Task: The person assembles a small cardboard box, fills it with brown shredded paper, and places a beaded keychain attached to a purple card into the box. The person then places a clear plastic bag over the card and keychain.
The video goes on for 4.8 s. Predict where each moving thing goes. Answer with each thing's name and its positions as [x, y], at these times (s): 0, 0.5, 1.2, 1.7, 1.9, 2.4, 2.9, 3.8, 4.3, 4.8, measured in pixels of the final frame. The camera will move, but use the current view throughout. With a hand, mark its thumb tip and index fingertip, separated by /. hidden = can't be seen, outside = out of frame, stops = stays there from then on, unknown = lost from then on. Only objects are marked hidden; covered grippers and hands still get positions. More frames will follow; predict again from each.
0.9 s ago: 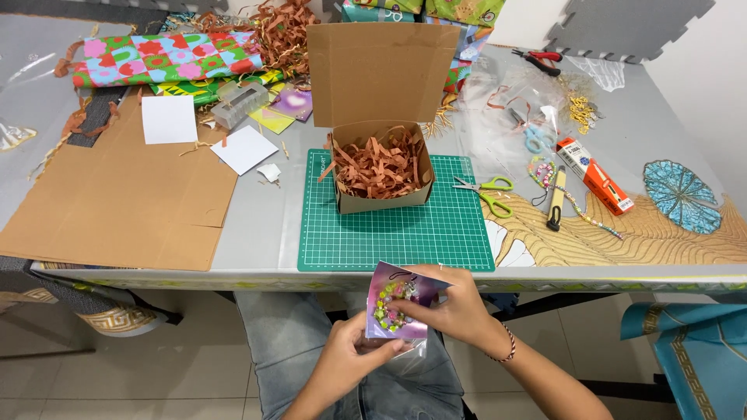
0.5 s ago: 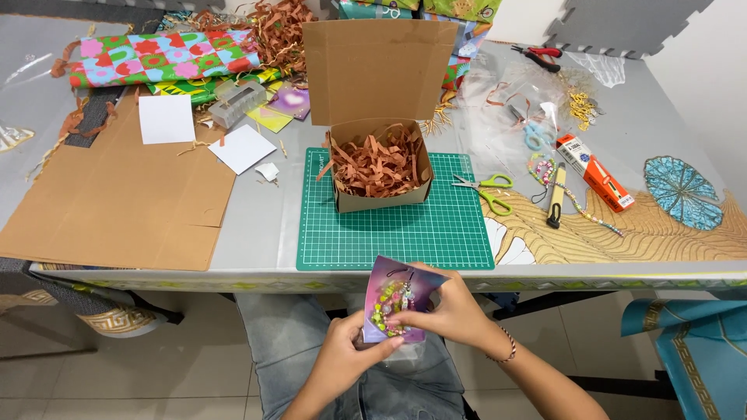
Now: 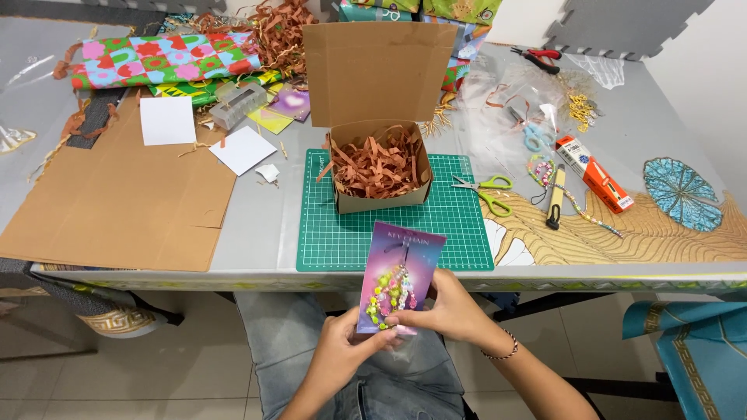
purple card with beaded keychain: [398, 279] [393, 285] [387, 277] [390, 285] [387, 286] [384, 280] [381, 269] [362, 267] [358, 261] [360, 254]
clear plastic bag: [398, 346] [394, 349] [388, 348] [396, 348] [394, 351] [386, 335] [386, 338] [360, 332] [350, 345] [365, 339]
left hand: [394, 332]/[393, 318] [389, 326]/[371, 339] [381, 314]/[386, 320] [381, 328]/[392, 311] [382, 320]/[389, 310] [376, 313]/[372, 279] [383, 317]/[368, 272] [360, 296]/[336, 257] [359, 312]/[327, 258] [367, 310]/[331, 256]
right hand: [386, 321]/[393, 289] [385, 315]/[391, 296] [389, 317]/[385, 293] [387, 315]/[384, 288] [383, 321]/[384, 290] [409, 262]/[404, 267] [386, 314]/[384, 273] [386, 266]/[396, 291] [377, 255]/[386, 274] [372, 294]/[373, 250]

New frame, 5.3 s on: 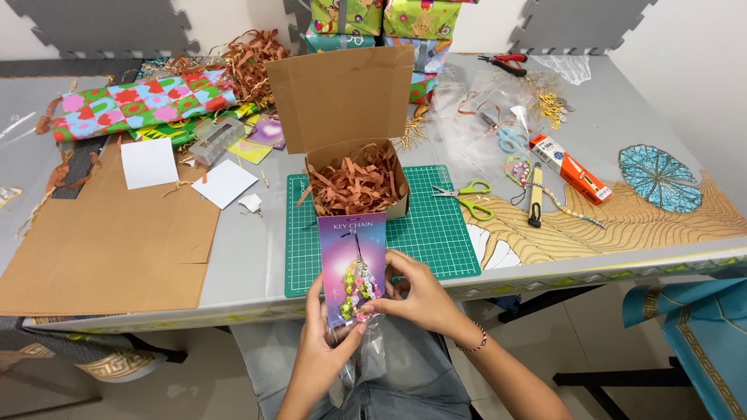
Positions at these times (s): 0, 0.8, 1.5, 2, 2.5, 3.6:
purple card with beaded keychain: [354, 267] [356, 266] [355, 269] [358, 278] [366, 296] [377, 287]
left hand: [363, 323]/[325, 271] [345, 313]/[329, 276] [347, 311]/[329, 276] [364, 327]/[328, 280] [368, 321]/[335, 271] [374, 332]/[349, 288]
right hand: [361, 307]/[362, 267] [366, 310]/[364, 257] [369, 298]/[366, 264] [371, 295]/[370, 290] [381, 292]/[392, 299] [392, 286]/[411, 304]

